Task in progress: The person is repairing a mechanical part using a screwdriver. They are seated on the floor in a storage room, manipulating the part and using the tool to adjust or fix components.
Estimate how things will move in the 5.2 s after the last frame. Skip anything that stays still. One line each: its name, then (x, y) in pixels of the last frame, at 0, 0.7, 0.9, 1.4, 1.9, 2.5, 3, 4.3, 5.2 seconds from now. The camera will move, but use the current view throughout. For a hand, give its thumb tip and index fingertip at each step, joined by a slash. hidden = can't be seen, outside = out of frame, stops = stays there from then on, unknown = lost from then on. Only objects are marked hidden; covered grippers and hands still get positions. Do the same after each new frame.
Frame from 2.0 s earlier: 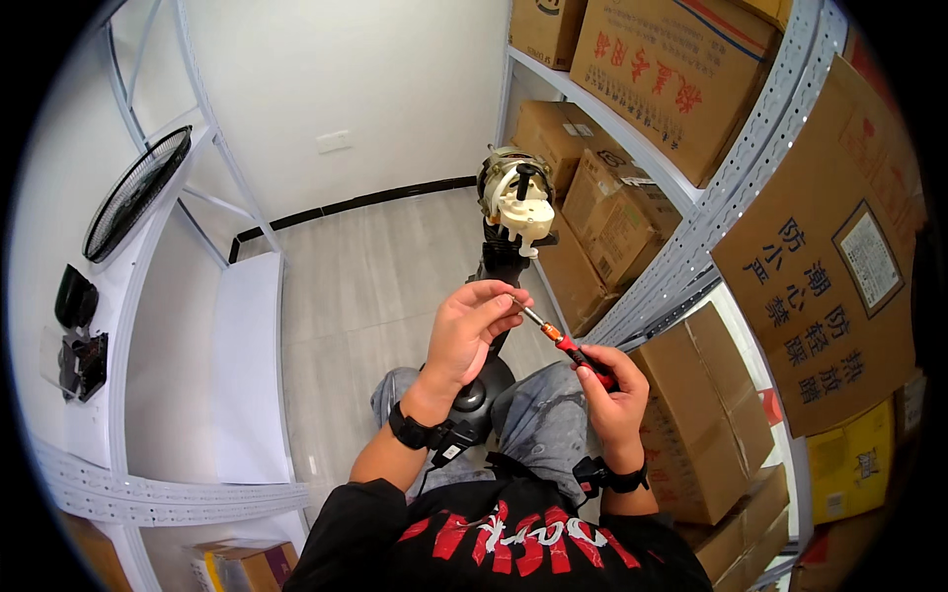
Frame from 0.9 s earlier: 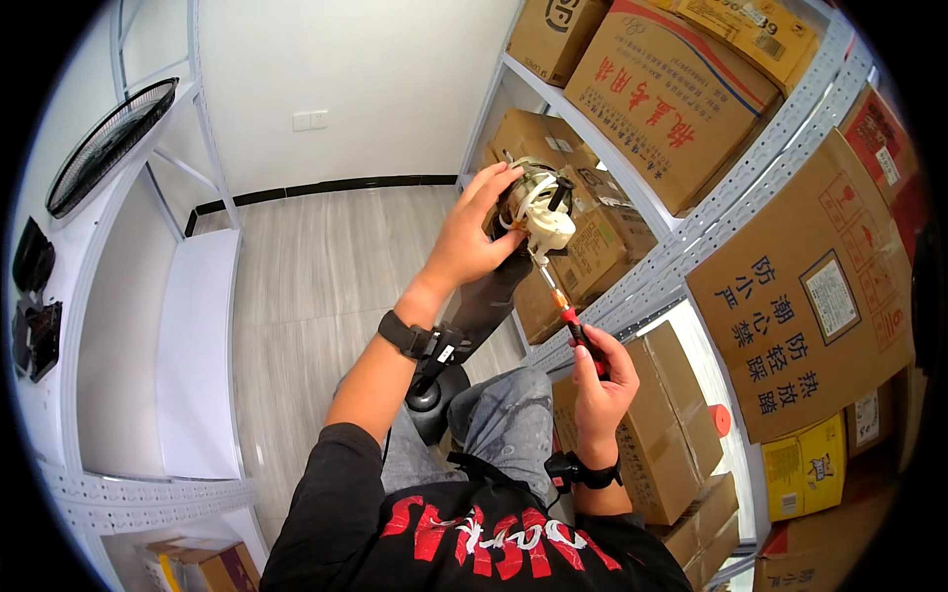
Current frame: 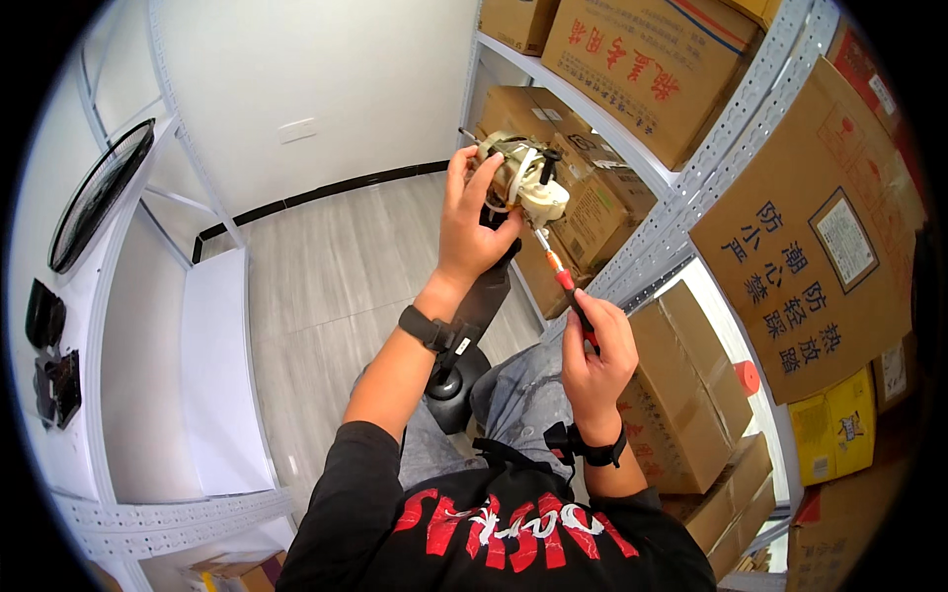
red and black screwdriver: (564, 278) (557, 268) (557, 266) (558, 252) (569, 247) (573, 249) (576, 247) (573, 245) (567, 244)
right hand: (574, 315)/(579, 290) (566, 302)/(572, 281) (566, 302)/(572, 278) (574, 289)/(576, 263) (585, 274)/(598, 261) (584, 278)/(597, 261) (585, 273)/(600, 261) (583, 278)/(600, 255) (574, 270)/(586, 252)

